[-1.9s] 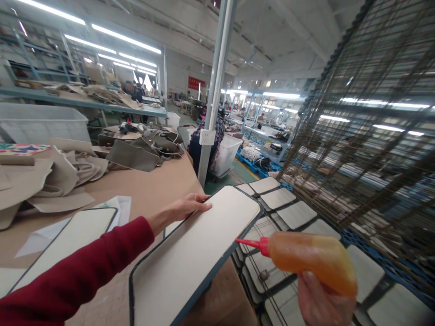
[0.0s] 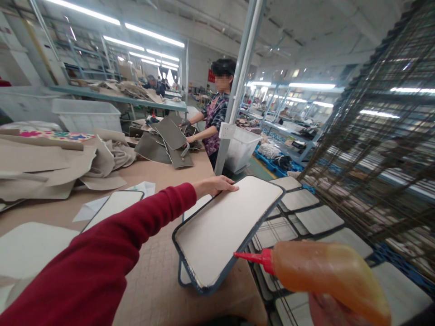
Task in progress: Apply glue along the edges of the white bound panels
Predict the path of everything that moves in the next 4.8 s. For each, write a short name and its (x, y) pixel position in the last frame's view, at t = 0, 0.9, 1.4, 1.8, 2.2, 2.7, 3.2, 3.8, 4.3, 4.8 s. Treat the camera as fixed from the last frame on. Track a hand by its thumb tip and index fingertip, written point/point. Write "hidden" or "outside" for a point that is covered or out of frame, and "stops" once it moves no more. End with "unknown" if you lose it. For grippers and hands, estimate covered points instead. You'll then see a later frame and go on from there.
amber glue bottle with red nozzle: (321, 270) (345, 245) (321, 237) (313, 250) (282, 264) (365, 237) (331, 260) (344, 251) (368, 252) (406, 282)
white panel with dark binding: (225, 230) (222, 219) (220, 226) (223, 222) (223, 217) (216, 227) (226, 231) (252, 251) (272, 266) (273, 264)
left hand: (242, 192)/(240, 191) (236, 183)/(233, 181) (239, 186)/(236, 184) (238, 186)/(236, 184) (236, 183)/(234, 181) (238, 189)/(236, 185) (246, 195)/(242, 189) (259, 222)/(275, 207) (277, 234)/(292, 219) (279, 226)/(292, 209)
right hand: (332, 273)/(334, 258) (342, 253)/(347, 236) (314, 241)/(334, 230) (303, 258)/(324, 246) (281, 283)/(296, 254) (365, 240)/(381, 235) (337, 268)/(354, 255) (346, 261)/(363, 249) (370, 265)/(399, 254) (408, 296)/outside

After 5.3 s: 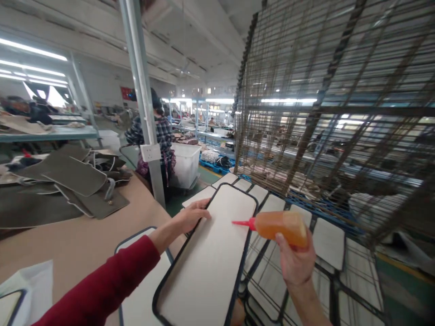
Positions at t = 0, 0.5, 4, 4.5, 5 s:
amber glue bottle with red nozzle: (279, 226) (262, 238) hidden hidden hidden
white panel with dark binding: (209, 256) (222, 252) hidden hidden hidden
white panel with dark binding: (143, 288) (143, 288) (143, 288) (148, 278) (153, 253)
left hand: (212, 220)/(223, 203) (226, 222)/(235, 208) (141, 258)/(135, 243) (133, 251)/(129, 244) (131, 245)/(128, 250)
right hand: (277, 236)/(296, 223) (263, 244)/(284, 229) unknown

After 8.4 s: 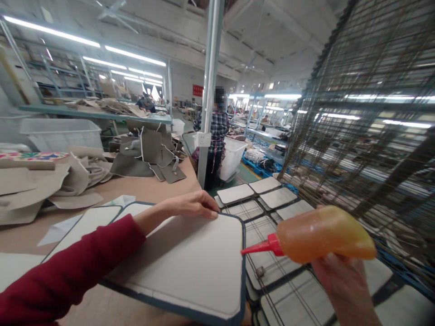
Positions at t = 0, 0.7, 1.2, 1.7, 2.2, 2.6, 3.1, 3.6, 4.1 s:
amber glue bottle with red nozzle: (319, 235) (310, 239) (307, 238) (307, 239) (303, 236) (299, 232) (291, 223) (284, 223) (278, 225)
white panel with dark binding: (178, 261) (166, 255) (166, 247) (164, 251) (165, 249) (170, 247) (173, 250) (173, 255) (169, 260)
left hand: (221, 219)/(214, 225) (209, 213)/(206, 219) (201, 207)/(201, 212) (198, 199)/(196, 204) (196, 196)/(194, 200) (193, 196)/(192, 200) (191, 196)/(189, 201) stops
right hand: (316, 245)/(322, 216) (311, 251)/(309, 222) (304, 249)/(304, 221) (299, 248)/(322, 230) (294, 241)/(313, 228) (290, 237)/(309, 226) (285, 227)/(301, 219) (279, 227)/(292, 223) (273, 230)/(284, 221)

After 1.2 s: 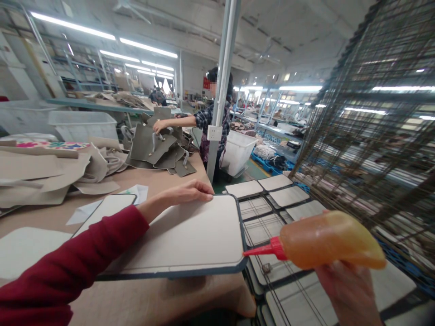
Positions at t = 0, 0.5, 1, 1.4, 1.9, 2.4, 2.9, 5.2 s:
amber glue bottle with red nozzle: (325, 241) (325, 241) (321, 238) (316, 233) (308, 223) (300, 223) (292, 224) hidden
white panel with dark binding: (178, 236) (177, 240) (178, 238) (182, 236) (184, 240) (185, 245) (180, 248) (200, 222)
left hand: (213, 200)/(212, 205) (209, 193)/(207, 198) (207, 190)/(205, 194) (205, 189)/(203, 193) (203, 189)/(200, 194) (200, 190)/(197, 193) (200, 188)/(197, 191) (203, 175)/(203, 178)
right hand: (322, 251)/(323, 222) (315, 250)/(343, 234) (310, 242)/(332, 230) (306, 238)/(328, 228) (301, 227)/(320, 220) (295, 226)/(308, 223) (287, 229)/(300, 221) unknown

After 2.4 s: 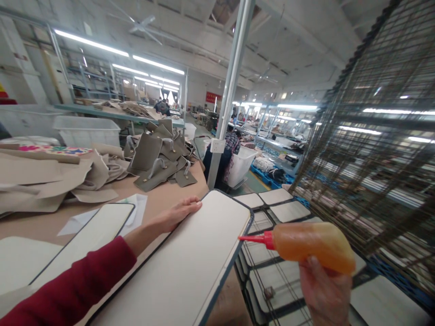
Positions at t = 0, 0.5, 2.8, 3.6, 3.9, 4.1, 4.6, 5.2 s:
amber glue bottle with red nozzle: (310, 245) (302, 246) hidden (301, 263) (301, 264) (303, 265) (302, 269) (285, 262)
white panel with dark binding: (188, 264) (183, 268) (202, 237) (201, 227) (199, 223) (201, 219) (207, 213) (209, 211)
left hand: (206, 205)/(202, 207) (206, 202)/(201, 205) (207, 187)/(207, 190) (197, 187)/(196, 190) (194, 186)/(193, 189) (193, 185)/(192, 189) (192, 181)/(193, 185) (189, 183)/(191, 184)
right hand: (305, 249)/(318, 245) (297, 252)/(309, 242) unknown

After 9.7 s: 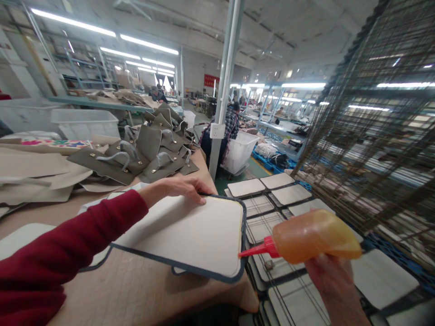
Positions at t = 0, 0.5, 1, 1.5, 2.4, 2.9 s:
amber glue bottle with red nozzle: (312, 237) (308, 237) (312, 240) (307, 234) (291, 226) (288, 227)
white panel with dark binding: (185, 230) (179, 227) (183, 229) (190, 232) (187, 234) (186, 239)
left hand: (207, 206)/(217, 207) (202, 203)/(210, 204) (200, 201)/(208, 199) (207, 199)/(213, 197) stops
right hand: (313, 247)/(317, 217) (299, 247)/(315, 224) (304, 245)/(326, 235) (298, 241)/(325, 231) (283, 230)/(306, 218) (280, 231)/(298, 220)

